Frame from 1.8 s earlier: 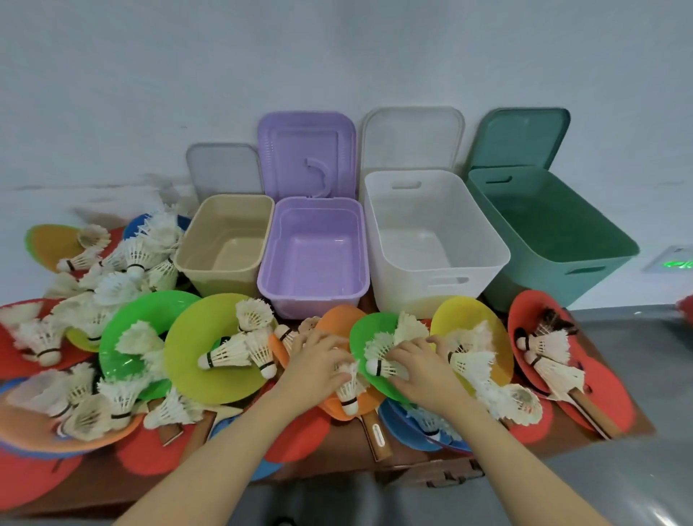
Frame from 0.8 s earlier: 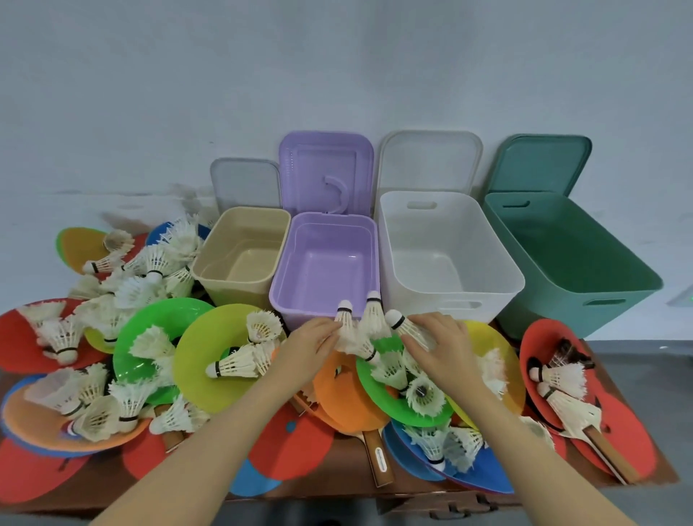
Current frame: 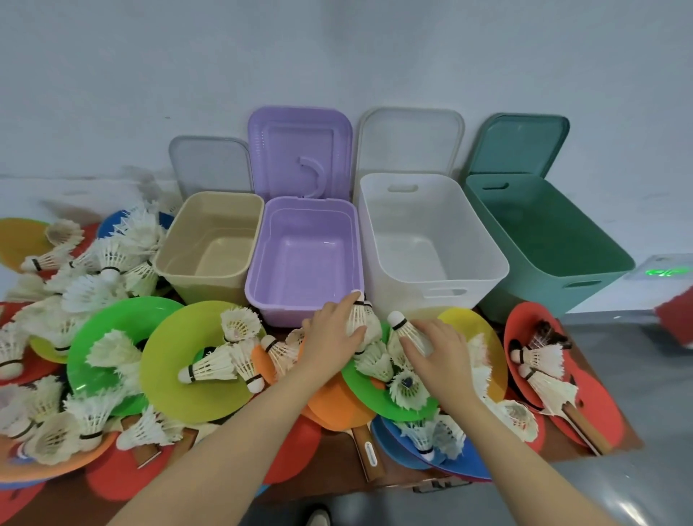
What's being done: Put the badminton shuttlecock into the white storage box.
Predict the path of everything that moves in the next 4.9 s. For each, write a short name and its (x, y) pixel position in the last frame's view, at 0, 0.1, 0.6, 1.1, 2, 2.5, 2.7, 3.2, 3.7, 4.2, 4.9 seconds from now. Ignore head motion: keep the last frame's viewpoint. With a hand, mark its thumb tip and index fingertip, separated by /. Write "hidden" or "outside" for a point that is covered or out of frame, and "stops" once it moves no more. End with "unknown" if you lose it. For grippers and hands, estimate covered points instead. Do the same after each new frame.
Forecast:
white shuttlecock: (358, 316) (353, 314) (371, 231) hidden hidden hidden hidden hidden hidden hidden hidden
white shuttlecock: (407, 331) (406, 329) (425, 253) hidden hidden hidden hidden hidden hidden hidden hidden
white shuttlecock: hidden hidden (359, 327) (359, 327) (371, 323) (383, 260) (412, 225) hidden hidden hidden hidden
white shuttlecock: hidden hidden (406, 347) (406, 347) (410, 349) (434, 278) (455, 243) hidden hidden hidden hidden
white shuttlecock with blue center: (409, 389) (409, 389) (409, 389) (409, 389) (409, 389) (409, 389) (409, 389) (409, 389) (409, 389) (425, 383) (422, 247)
white shuttlecock: hidden hidden (468, 378) (468, 378) (468, 378) (468, 378) (468, 378) (468, 378) (468, 378) (485, 368) (476, 252)
left hand: (363, 322)/(356, 286) (360, 324)/(355, 283) (376, 243)/(374, 197) (409, 229)/(411, 195) (368, 322)/(361, 323) (382, 255)/(373, 257) (408, 218)/(401, 220) (425, 253)/(418, 243) (424, 354)/(414, 339) (424, 364)/(417, 365) (413, 231)/(407, 223)
right hand: (403, 336)/(408, 326) (403, 335)/(407, 323) (423, 263)/(430, 248) (454, 249)/(457, 237) (415, 327)/(415, 332) (445, 260)/(444, 263) (466, 226)/(466, 227) (476, 259)/(473, 248) (464, 380)/(459, 335) (487, 370)/(484, 359) (474, 248)/(478, 240)

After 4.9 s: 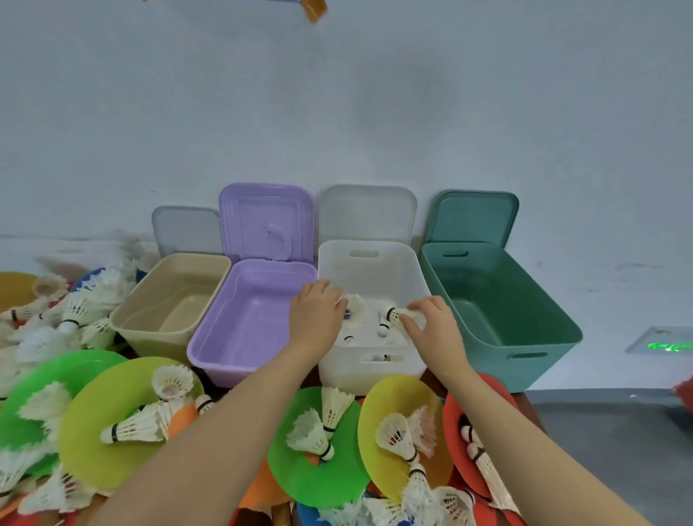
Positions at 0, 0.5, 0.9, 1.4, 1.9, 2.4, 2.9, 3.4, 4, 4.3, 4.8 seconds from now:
white shuttlecock: (310, 435) (310, 435) (310, 435) (313, 415) (335, 314) hidden hidden hidden hidden hidden hidden
white shuttlecock: (396, 436) (396, 436) (396, 436) (385, 427) (397, 336) hidden hidden hidden hidden hidden hidden
white shuttlecock: (335, 408) (335, 408) (335, 408) (335, 408) (335, 408) (335, 408) (335, 408) (341, 428) (333, 346) (347, 289) hidden
white shuttlecock: (422, 429) (422, 429) (422, 429) (422, 429) (422, 429) (422, 429) (422, 429) (414, 440) (400, 396) (397, 319) (398, 326)
left hand: (342, 296)/(340, 288) (334, 346)/(330, 324) (325, 424)/(317, 392) (317, 417)/(319, 417) (336, 327)/(336, 326) (349, 329)/(347, 311) (347, 402)/(350, 381) (342, 415)/(342, 409) (327, 357)/(323, 356) (340, 297)/(339, 296) (347, 314)/(346, 296)
right hand: (401, 314)/(407, 306) (392, 351)/(398, 311) (395, 453)/(390, 399) (395, 436)/(395, 441) (397, 341)/(395, 317) (413, 333)/(411, 312) (419, 420)/(419, 390) (422, 455)/(426, 452) (403, 366)/(403, 368) (404, 297)/(406, 300) (413, 312)/(410, 303)

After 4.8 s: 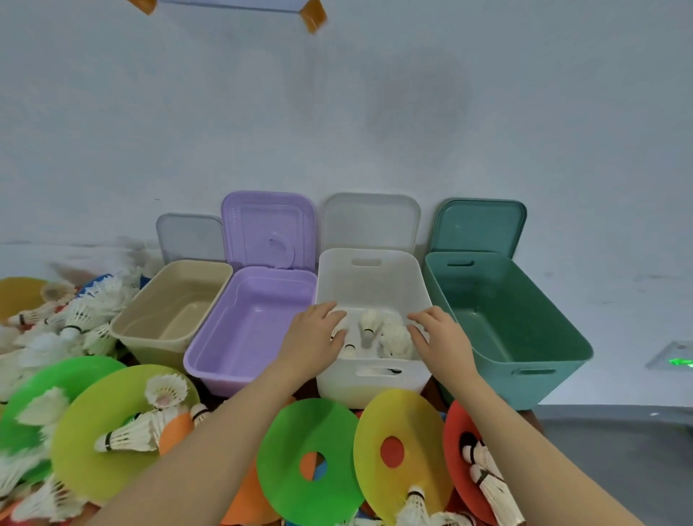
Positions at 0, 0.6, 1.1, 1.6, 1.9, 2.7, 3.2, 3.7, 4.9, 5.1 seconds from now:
white shuttlecock: (501, 462) (501, 462) (501, 462) (515, 463) (502, 449) (411, 315) hidden hidden hidden hidden
black shuttlecock: (505, 432) (505, 432) (505, 432) (521, 430) (534, 426) (449, 310) hidden hidden hidden hidden
white shuttlecock: (413, 508) (413, 508) (413, 508) (413, 508) (413, 508) (413, 508) (413, 508) (413, 508) (405, 380) (396, 317)
white shuttlecock: (493, 490) (493, 490) (493, 490) (493, 490) (493, 490) (493, 490) (493, 490) (493, 476) (471, 374) (444, 321)
left hand: (343, 327)/(343, 307) (389, 387)/(395, 370) (485, 454)/(478, 439) (528, 459)/(507, 453) (498, 436)/(495, 443) (399, 302)/(394, 306) (395, 358)/(388, 346) (438, 482)/(417, 452) (411, 383)/(407, 364) (396, 324)/(393, 311)
right hand: (411, 325)/(408, 316) (469, 407)/(466, 391) (515, 440)/(507, 432) (526, 447)/(521, 447) (543, 440)/(539, 441) (459, 321)/(455, 320) (469, 362)/(459, 356) (491, 481)/(486, 449) (470, 380)/(467, 358) (439, 328)/(440, 308)

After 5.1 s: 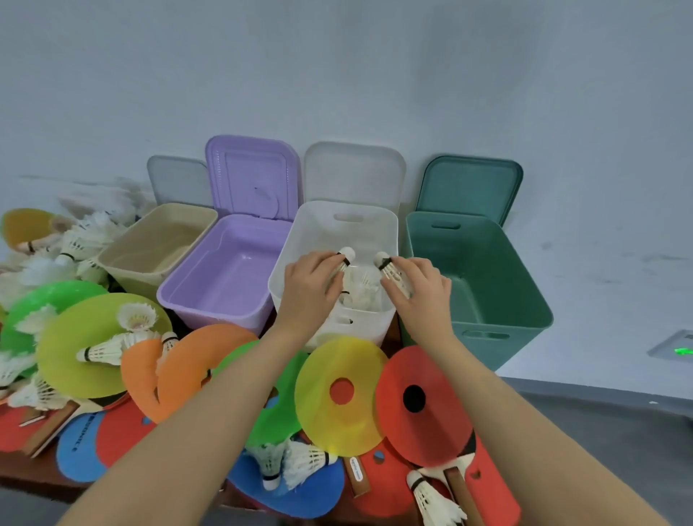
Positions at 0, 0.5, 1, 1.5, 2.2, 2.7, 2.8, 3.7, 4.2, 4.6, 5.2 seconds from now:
white shuttlecock: (306, 461) (306, 461) (306, 461) (314, 461) (299, 449) (295, 309) (305, 282) hidden hidden hidden hidden
white shuttlecock: (434, 502) (434, 502) (434, 502) (424, 494) (382, 451) (355, 321) (352, 289) hidden hidden hidden hidden
white shuttlecock: (269, 462) (269, 462) (269, 462) (269, 462) (269, 462) (269, 462) (269, 462) (269, 462) (269, 462) (268, 456) (232, 438)
left hand: (338, 271)/(340, 258) (334, 299)/(327, 277) (323, 415)/(325, 394) (313, 466)/(319, 432) (288, 459)/(298, 428) (282, 326)/(288, 303) (291, 297)/(296, 279) (217, 312)/(231, 298) (172, 419)/(187, 394) (213, 442)/(236, 411) (183, 436)/(225, 397)
right hand: (385, 279)/(391, 260) (386, 298)/(387, 280) (405, 413)/(406, 391) (420, 509)/(420, 474) (373, 461)/(374, 441) (349, 332)/(352, 314) (351, 301)/(352, 285) (294, 330)/(300, 319) (263, 443)/(280, 425) (277, 450)/(279, 451) (248, 436)/(252, 434)

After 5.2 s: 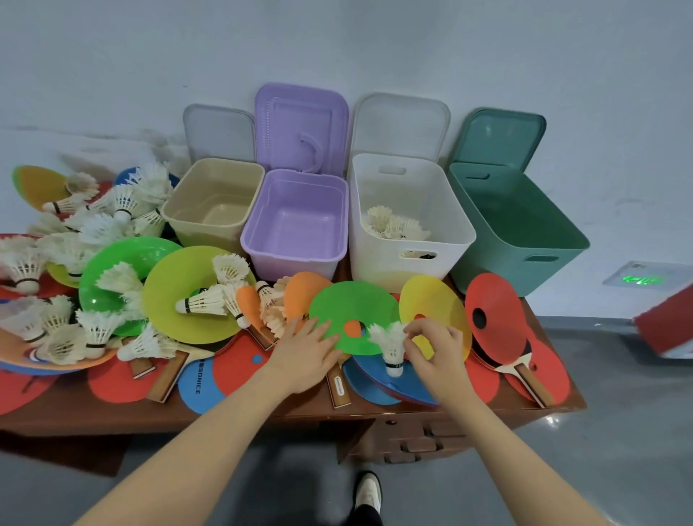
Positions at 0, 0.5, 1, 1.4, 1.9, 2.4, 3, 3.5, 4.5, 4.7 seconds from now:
white shuttlecock: (390, 346) (337, 288) (313, 255) (306, 241) (316, 226) (405, 193) hidden hidden hidden hidden
white shuttlecock: (231, 269) (231, 269) (231, 269) (234, 269) (238, 220) (378, 173) hidden hidden hidden hidden
white shuttlecock: (202, 302) (202, 302) (202, 302) (202, 302) (202, 302) (202, 302) (202, 302) (202, 302) (205, 232) (243, 201)
white shuttlecock: (269, 297) (269, 297) (269, 297) (269, 297) (269, 297) (269, 297) (269, 297) (269, 297) (265, 259) (301, 232)
left hand: (345, 351)/(341, 327) (267, 286)/(259, 266) (236, 271)/(218, 247) (235, 279)/(233, 261) (237, 231)/(235, 234) (372, 180)/(370, 182) (314, 202)/(315, 194) (216, 281)/(221, 266) (213, 245)/(211, 218) (250, 214)/(248, 192)
right hand: (409, 341)/(405, 341) (351, 290)/(350, 288) (326, 253)/(324, 254) (321, 241)/(318, 238) (331, 226)/(328, 224) (412, 195)/(410, 192) (369, 205)/(363, 203) (262, 275)/(270, 271) (271, 246)/(274, 249) (311, 219)/(311, 221)

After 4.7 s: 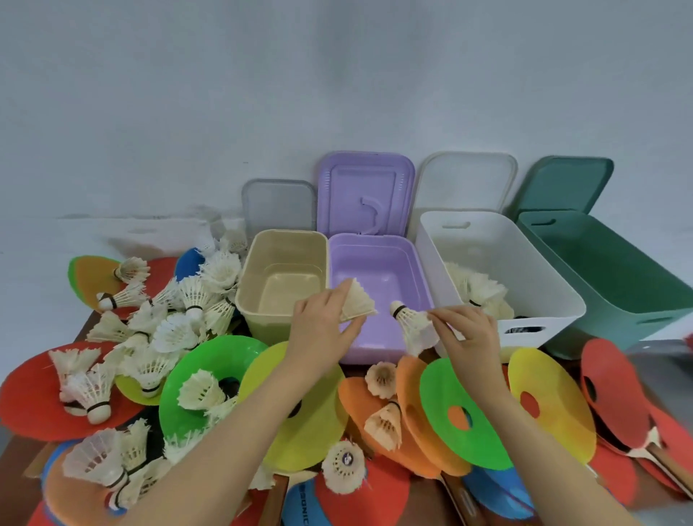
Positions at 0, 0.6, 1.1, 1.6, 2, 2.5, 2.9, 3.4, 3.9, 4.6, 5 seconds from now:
white shuttlecock: (355, 302) (467, 256) hidden hidden hidden hidden hidden hidden hidden hidden hidden
white shuttlecock: (414, 326) (508, 278) hidden hidden hidden hidden hidden hidden hidden hidden hidden
white shuttlecock: (201, 390) (201, 390) (201, 390) (201, 390) (201, 390) (200, 383) (183, 395) (167, 431) (206, 359) (455, 258) (466, 247)
white shuttlecock: (245, 475) (245, 475) (245, 475) (245, 475) (245, 475) (245, 475) (245, 475) (224, 477) (260, 414) (499, 275) (501, 254)
left hand: (363, 315)/(349, 284) (483, 261)/(473, 227) (421, 278)/(416, 252) (305, 348)/(303, 325) (203, 403)/(203, 380) (193, 394)/(196, 390) (171, 417)/(177, 413) (156, 459)/(160, 454) (190, 384)/(194, 374) (450, 262)/(445, 258) (466, 240)/(460, 228)
right hand: (435, 317)/(427, 314) (529, 263)/(524, 263) (483, 278)/(476, 276) (372, 337)/(366, 332) (249, 400)/(251, 379) (243, 450)/(245, 424) (252, 475)/(265, 467) (233, 490)/(242, 475) (273, 422)/(274, 422) (514, 278)/(512, 274) (510, 248)/(509, 244)

